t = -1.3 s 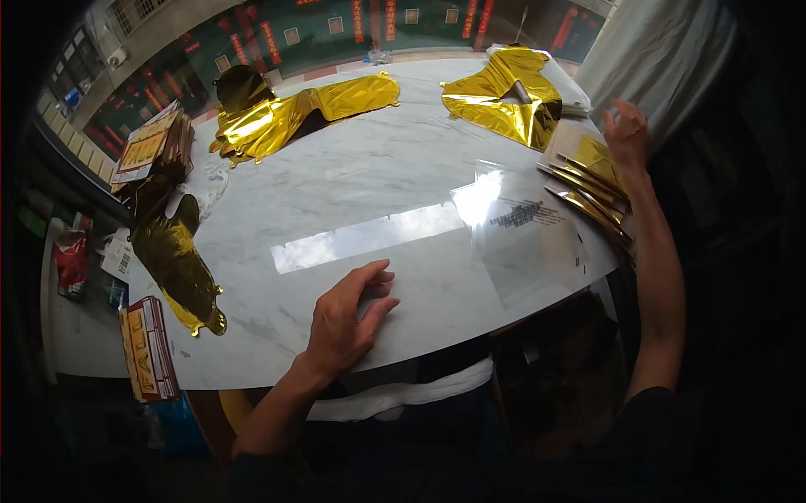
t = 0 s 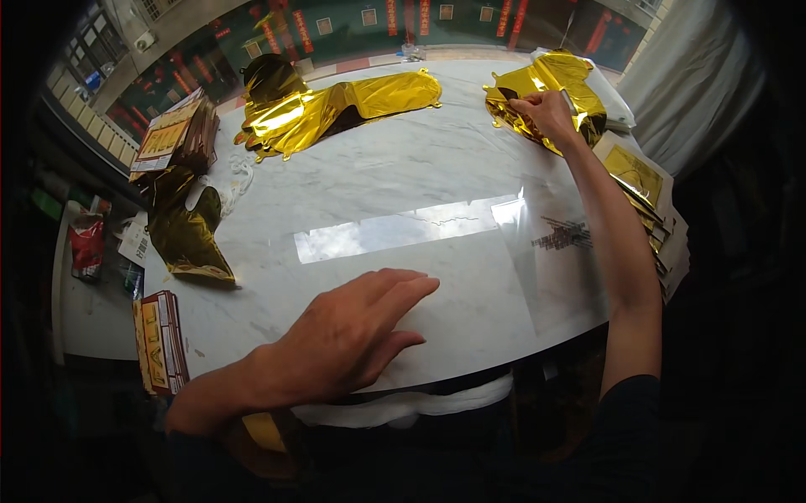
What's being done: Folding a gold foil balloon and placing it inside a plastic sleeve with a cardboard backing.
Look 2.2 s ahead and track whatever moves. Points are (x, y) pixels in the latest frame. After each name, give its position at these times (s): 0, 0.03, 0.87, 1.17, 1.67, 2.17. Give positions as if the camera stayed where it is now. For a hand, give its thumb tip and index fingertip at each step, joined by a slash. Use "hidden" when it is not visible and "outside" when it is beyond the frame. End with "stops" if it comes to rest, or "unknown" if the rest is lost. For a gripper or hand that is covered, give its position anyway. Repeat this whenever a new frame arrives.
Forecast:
gold foil letter A balloon: (549, 101) (549, 100) (548, 105) (600, 90) (678, 81) (593, 64)
left hand: (418, 341)/(436, 286) (417, 318)/(436, 263) (509, 121)/(506, 112) (506, 119)/(499, 112) (525, 121)/(525, 109) (558, 6)/outside
right hand: (516, 106)/(521, 108) (515, 103)/(518, 107) (537, 81)/(539, 90) (636, 45)/(637, 47) (728, 75)/(728, 76) outside

